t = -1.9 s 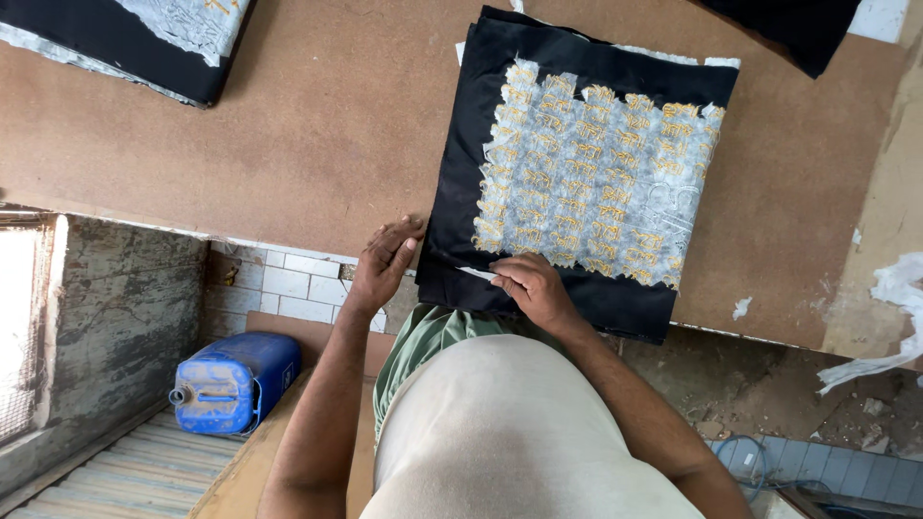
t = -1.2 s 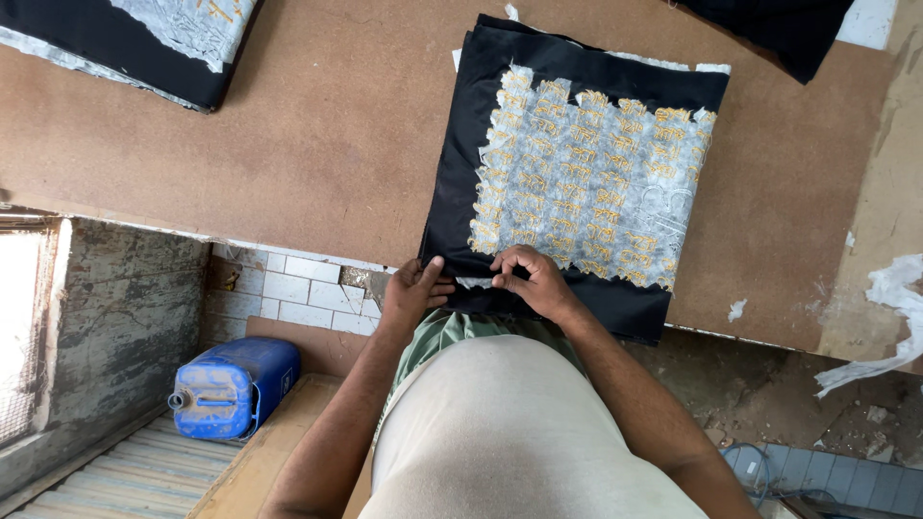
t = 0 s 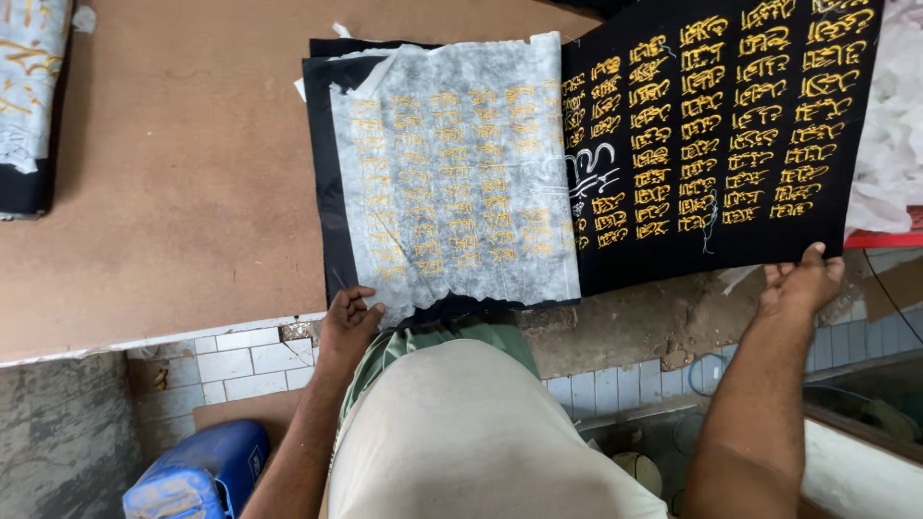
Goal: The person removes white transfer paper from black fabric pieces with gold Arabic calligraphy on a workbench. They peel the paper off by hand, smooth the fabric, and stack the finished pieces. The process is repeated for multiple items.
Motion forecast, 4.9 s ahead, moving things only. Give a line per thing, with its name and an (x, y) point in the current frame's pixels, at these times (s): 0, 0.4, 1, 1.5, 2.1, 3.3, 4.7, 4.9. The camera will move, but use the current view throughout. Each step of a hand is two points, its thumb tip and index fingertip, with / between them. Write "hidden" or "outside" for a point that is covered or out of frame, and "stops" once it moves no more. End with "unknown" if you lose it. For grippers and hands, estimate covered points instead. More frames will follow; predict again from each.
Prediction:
black fabric with gold calligraphy: (714, 137) (668, 169) (670, 159) stops
strip of white backing paper: (483, 288) (483, 288) (481, 290) (481, 236) (509, 262) (585, 281) hidden hidden
long strip of white backing paper: (447, 65) (447, 65) (447, 65) (447, 65) (447, 65) (447, 65) (447, 65) (426, 74)
left hand: (381, 309)/(372, 294) (375, 307)/(370, 297) (387, 297)/(349, 263) (408, 298)/(354, 255) (470, 285)/(456, 230) (538, 240)/(527, 197) (381, 294)/(315, 266) (377, 299)/(319, 266)
right hand: (818, 242)/(826, 237) (727, 240)/(792, 251) (414, 281)/(413, 278) (470, 183)/(475, 188) (509, 275)/(510, 262) (581, 264)/(589, 258) (425, 285)/(402, 231) (370, 275)/(343, 260)

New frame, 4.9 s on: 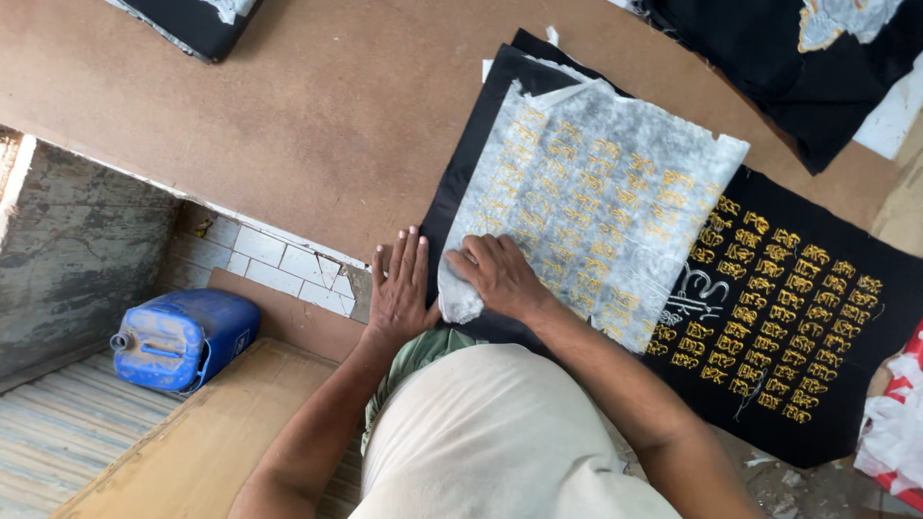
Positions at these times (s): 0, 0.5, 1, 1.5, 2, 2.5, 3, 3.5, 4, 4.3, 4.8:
long strip of white backing paper: (613, 118) (572, 120) (536, 199) (523, 181) (538, 139) (561, 144) (653, 137) (596, 136) (658, 158) (688, 176) (797, 242)
left hand: (451, 294)/(419, 238) (457, 297)/(426, 241) (458, 304)/(444, 261) (473, 273)/(462, 233) (488, 241)/(474, 200) (510, 187)/(492, 151) (528, 173)/(489, 98) (554, 161)/(517, 86) (557, 160)/(518, 88) (581, 161)/(561, 92) (581, 163)/(562, 93)
right hand: (461, 273)/(449, 248) (498, 208)/(506, 208) (508, 191)/(515, 186) (489, 179)/(503, 176) (497, 142)/(511, 139) (549, 112)/(560, 92) (639, 97)/(648, 91) (527, 118)/(542, 106) (640, 127)/(676, 97) (649, 136)/(662, 148) (882, 229)/(892, 250)

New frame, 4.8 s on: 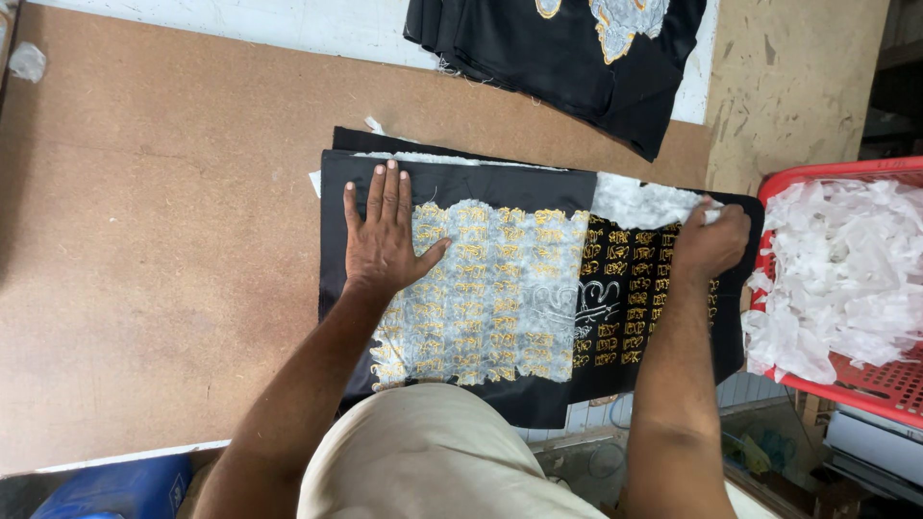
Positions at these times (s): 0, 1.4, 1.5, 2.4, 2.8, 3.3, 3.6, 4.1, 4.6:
black fabric with gold calligraphy: (454, 288) (454, 288) (454, 288) (454, 288) (454, 288) (454, 288) (460, 289) (452, 286) (478, 306)
scrap of white backing paper: hidden (485, 242) (483, 241) (567, 220) (575, 335) (532, 387) (679, 353) hidden hidden
left hand: (447, 239)/(401, 174) (446, 240)/(399, 176) (446, 240)/(399, 175) (446, 241)/(400, 174) (448, 247)/(405, 179) (413, 395)/(364, 335) (398, 382)/(354, 346) (341, 395)/(329, 402) (340, 369)/(332, 370)
right hand: (706, 199)/(718, 215) (456, 218)/(473, 205) (458, 217)/(474, 212) (579, 174)/(589, 184) (587, 294)/(600, 283) (526, 357)/(531, 346) (695, 320)/(695, 319) (785, 304)/(837, 300) (543, 394)/(547, 366)

